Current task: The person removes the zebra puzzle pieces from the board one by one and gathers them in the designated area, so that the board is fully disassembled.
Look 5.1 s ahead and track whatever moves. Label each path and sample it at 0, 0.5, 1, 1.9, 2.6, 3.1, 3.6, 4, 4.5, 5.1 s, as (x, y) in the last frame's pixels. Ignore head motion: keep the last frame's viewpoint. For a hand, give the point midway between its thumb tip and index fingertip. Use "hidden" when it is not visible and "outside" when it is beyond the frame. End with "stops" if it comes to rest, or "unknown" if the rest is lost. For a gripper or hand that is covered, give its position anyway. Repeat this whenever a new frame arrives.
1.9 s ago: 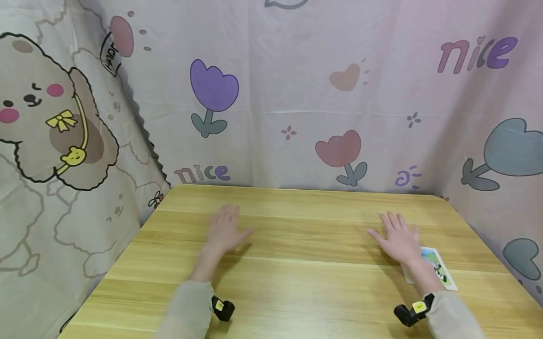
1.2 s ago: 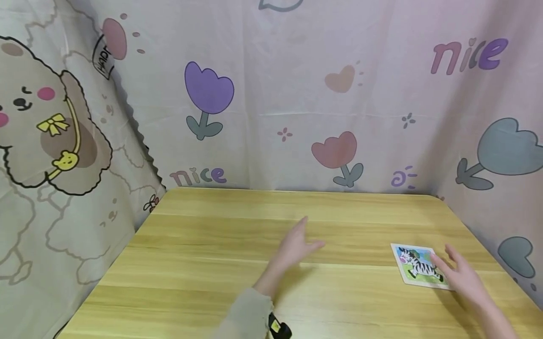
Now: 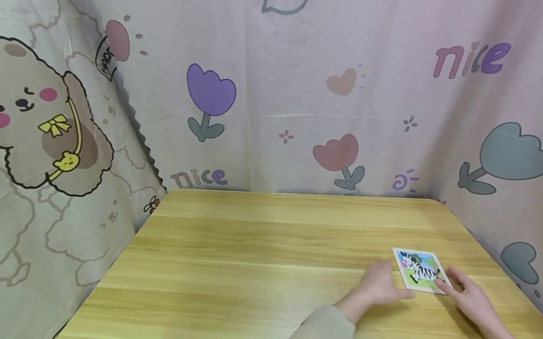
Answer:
zebra puzzle board: (422, 271) (412, 270) (402, 267) (352, 253) (314, 255) (304, 260) stops
left hand: (402, 281) (406, 283) (395, 279) (344, 265) (303, 265) (286, 269) (284, 270) (283, 271) (289, 289) (287, 292)

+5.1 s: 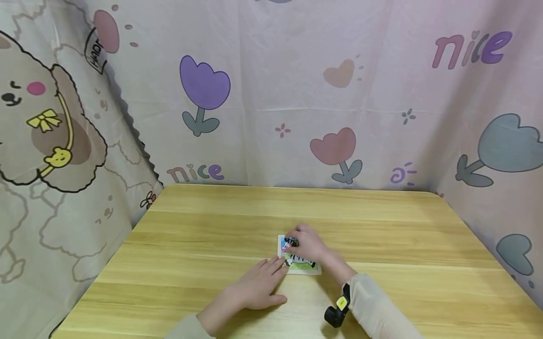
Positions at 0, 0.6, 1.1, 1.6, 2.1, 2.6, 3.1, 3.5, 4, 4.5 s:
blue puzzle piece with zebra ear: (286, 242) (286, 242) (287, 241) (288, 239) (316, 234) (344, 235) (341, 233) stops
right hand: (280, 246) (280, 247) (280, 247) (283, 238) (313, 233) (341, 233) (338, 231) (337, 231) (336, 227) (304, 233)

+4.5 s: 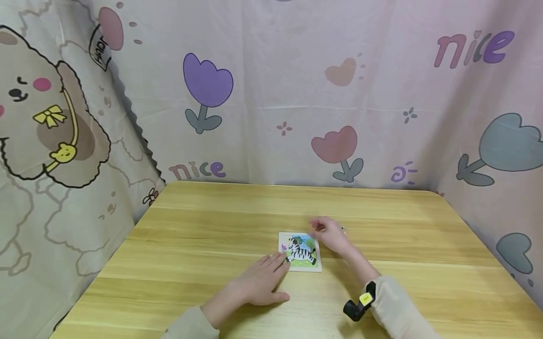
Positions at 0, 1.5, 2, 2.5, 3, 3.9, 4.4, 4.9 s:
puzzle piece with mane and dark tree: (299, 240) (298, 238) (299, 236) (298, 236) (299, 237) (332, 226) (355, 231) (352, 231)
right hand: (305, 230) (286, 246) (290, 240) (289, 240) (289, 240) (327, 227) (353, 231) (352, 230)

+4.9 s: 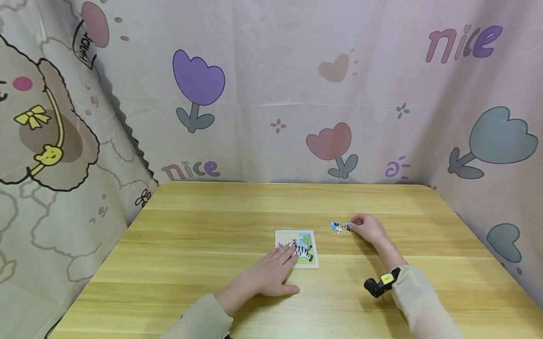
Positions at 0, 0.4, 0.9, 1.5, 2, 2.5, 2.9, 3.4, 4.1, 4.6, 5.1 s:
puzzle piece with sky and light green tree: (305, 238) (305, 238) (305, 238) (305, 238) (305, 237) (305, 236) (305, 235) (331, 230) (371, 228) (367, 227) (363, 227)
right hand: (348, 226) (345, 220) (309, 232) (302, 240) (302, 241) (302, 240) (301, 236) (330, 230) (370, 227) stops

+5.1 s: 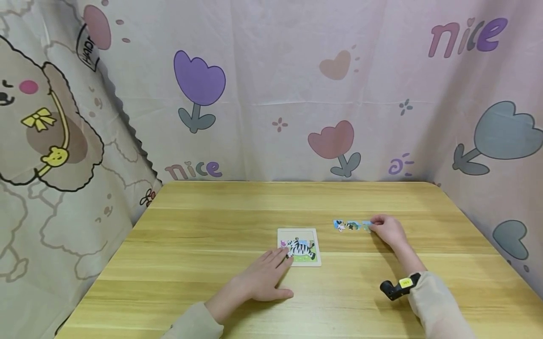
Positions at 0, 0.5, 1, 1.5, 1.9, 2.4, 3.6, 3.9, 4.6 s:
puzzle piece with pink zebra muzzle: (286, 244) (286, 244) (286, 244) (286, 244) (287, 243) (287, 243) (327, 236) (344, 236) (343, 238)
right hand: (369, 226) (359, 221) (314, 226) (285, 244) (284, 248) (285, 247) (327, 238) (343, 239) (340, 240)

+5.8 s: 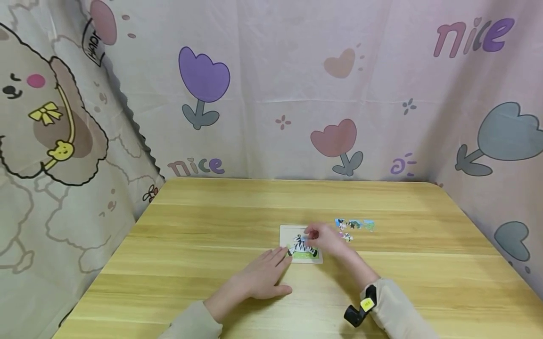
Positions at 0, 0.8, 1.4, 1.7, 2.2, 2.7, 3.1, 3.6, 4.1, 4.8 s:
puzzle piece with striped zebra body: (301, 243) (300, 242) (300, 241) (301, 240) (302, 239) (328, 231) (361, 235) (362, 240) stops
right hand: (300, 242) (296, 247) (296, 247) (297, 247) (299, 242) (327, 233) (360, 235) (360, 239) (357, 239) (354, 234)

